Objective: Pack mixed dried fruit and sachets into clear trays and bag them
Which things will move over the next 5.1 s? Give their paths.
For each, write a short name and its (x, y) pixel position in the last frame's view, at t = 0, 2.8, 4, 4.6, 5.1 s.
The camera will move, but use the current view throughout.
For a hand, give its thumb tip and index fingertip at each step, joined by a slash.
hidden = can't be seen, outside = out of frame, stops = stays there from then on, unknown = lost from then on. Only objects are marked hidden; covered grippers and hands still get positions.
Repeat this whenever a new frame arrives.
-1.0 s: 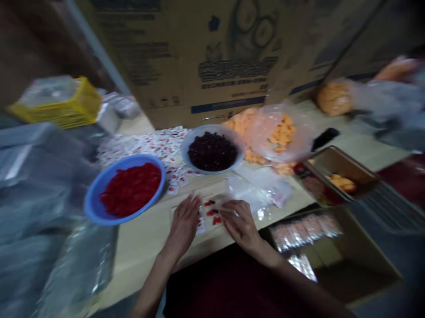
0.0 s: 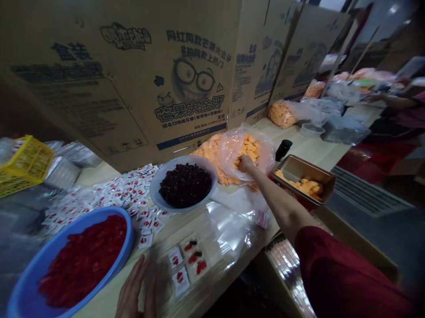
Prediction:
orange mango-shaped piece: hidden (302, 170) (158, 289) stops
right hand: (234, 160)/(237, 157) (299, 164)/(301, 168) (161, 288)/(151, 296) (169, 282)/(169, 274) (168, 301)/(170, 291)

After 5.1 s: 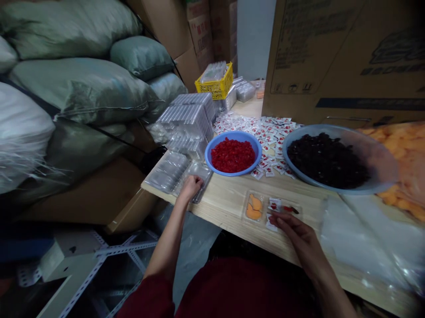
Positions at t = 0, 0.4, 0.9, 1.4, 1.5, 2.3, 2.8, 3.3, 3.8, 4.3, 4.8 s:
clear plastic compartment tray: (272, 213) (272, 213) (272, 213) (272, 213) (272, 213) (272, 213) (272, 213) (271, 206) (260, 223) (270, 244) (268, 262)
clear plastic tray lid: hidden (197, 181) (196, 179) (196, 177) (196, 174) (234, 186) (275, 209) (272, 205) (260, 222) (270, 246) (270, 263)
orange mango-shaped piece: (253, 213) (253, 213) (253, 213) (253, 213) (253, 213) (253, 213) (253, 213) (253, 205) (242, 219) (250, 239) (245, 261)
orange mango-shaped piece: (256, 203) (256, 203) (256, 203) (256, 203) (256, 203) (256, 203) (256, 203) (257, 196) (246, 210) (254, 229) (248, 245)
left hand: (202, 181)/(203, 185) (202, 187)/(200, 190) (204, 184)/(204, 188) (205, 184)/(205, 186) (204, 184)/(204, 186) (227, 210)/(230, 215) (254, 204)/(250, 191) (253, 189)/(253, 184) (243, 203)/(245, 198) (249, 221)/(250, 213) (247, 259)/(244, 246)
right hand: (279, 220)/(273, 215) (283, 224)/(277, 219) (284, 224)/(277, 219) (288, 232)/(283, 224) (290, 232)/(284, 224) (263, 216)/(260, 201) (305, 228)/(306, 219) (296, 214)/(303, 205) (287, 230)/(292, 221) (302, 272)/(293, 274) (297, 274)/(288, 272)

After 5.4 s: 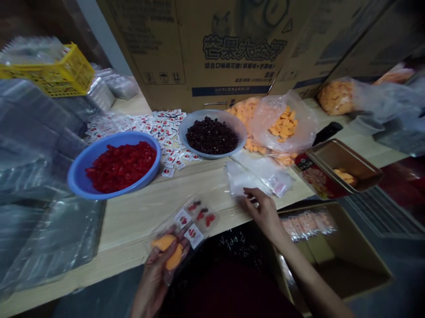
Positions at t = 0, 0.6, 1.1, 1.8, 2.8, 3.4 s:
clear plastic compartment tray: (184, 233) (181, 230) (208, 203) (218, 209) (236, 198) (246, 193)
clear plastic tray lid: (184, 232) (181, 229) (208, 202) (218, 208) (236, 197) (247, 192)
clear plastic bag: (244, 179) (243, 182) (241, 183) (227, 196) (239, 194) (246, 192)
orange mango-shaped piece: (174, 257) (172, 253) (198, 224) (212, 230) (230, 219) hidden
orange mango-shaped piece: (163, 242) (160, 239) (187, 211) (203, 219) (221, 204) (235, 195)
left hand: (180, 243)/(174, 229) (174, 242)/(169, 226) (199, 212)/(194, 200) (216, 220)/(207, 206) (235, 205)/(229, 202) (239, 207)/(241, 208)
right hand: (241, 198)/(240, 191) (239, 190)/(246, 194) (239, 192)/(243, 195) (238, 184)/(237, 187) (239, 206)/(237, 212) (237, 211)/(240, 219)

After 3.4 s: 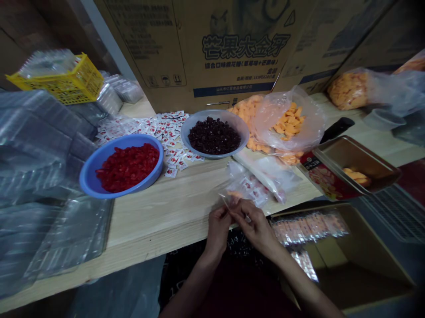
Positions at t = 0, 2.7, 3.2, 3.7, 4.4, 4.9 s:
clear plastic compartment tray: hidden outside outside outside (187, 211) (192, 207)
left hand: (237, 207)/(240, 209) (1, 257)/outside (0, 257)/(8, 254) outside (131, 173)/(129, 174) (133, 167)/(131, 165)

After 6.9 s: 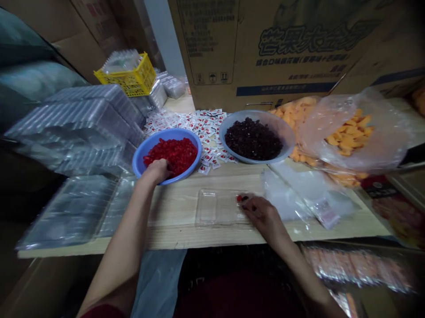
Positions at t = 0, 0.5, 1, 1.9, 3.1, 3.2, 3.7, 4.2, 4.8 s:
small white and red sachet: hidden hidden hidden hidden hidden hidden hidden (204, 162) (226, 200)
small white and red sachet: hidden hidden hidden hidden hidden hidden hidden (215, 161) (233, 179)
red dried fruit piece: hidden (234, 202) (241, 208) stops
left hand: (172, 175)/(171, 174) (230, 201)/(235, 202) (194, 176)/(198, 170) (168, 156)/(165, 158) (185, 174)/(182, 171) (173, 163)/(172, 163) (207, 174)/(207, 170) (207, 173)/(209, 172) (227, 190)/(226, 182)
right hand: (243, 207)/(242, 209) (248, 210)/(243, 211) (258, 205)/(253, 203) (250, 193)/(247, 194) (248, 224)/(243, 227) (248, 223)/(242, 226) (256, 226)/(247, 219) (216, 167)/(213, 165) (239, 176)/(233, 173)

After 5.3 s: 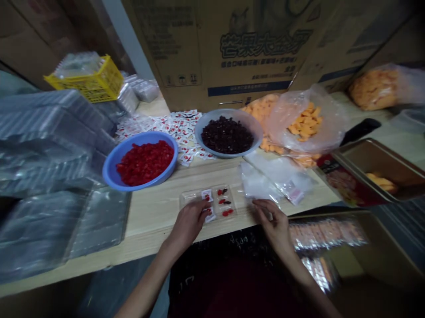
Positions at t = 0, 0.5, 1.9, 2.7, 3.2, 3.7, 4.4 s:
orange mango-shaped piece: hidden hidden (312, 129) (194, 213) (193, 210) (193, 210) hidden
orange mango-shaped piece: hidden hidden hidden hidden hidden (381, 154) (182, 206)
left hand: (208, 209)/(213, 207) (189, 197)/(191, 196) unknown
right hand: (258, 206)/(254, 202) (217, 223)/(207, 212) (304, 135)/(308, 134) (202, 217)/(195, 213) (386, 171)/(384, 171) (384, 154)/(386, 150) (183, 210)/(177, 212)

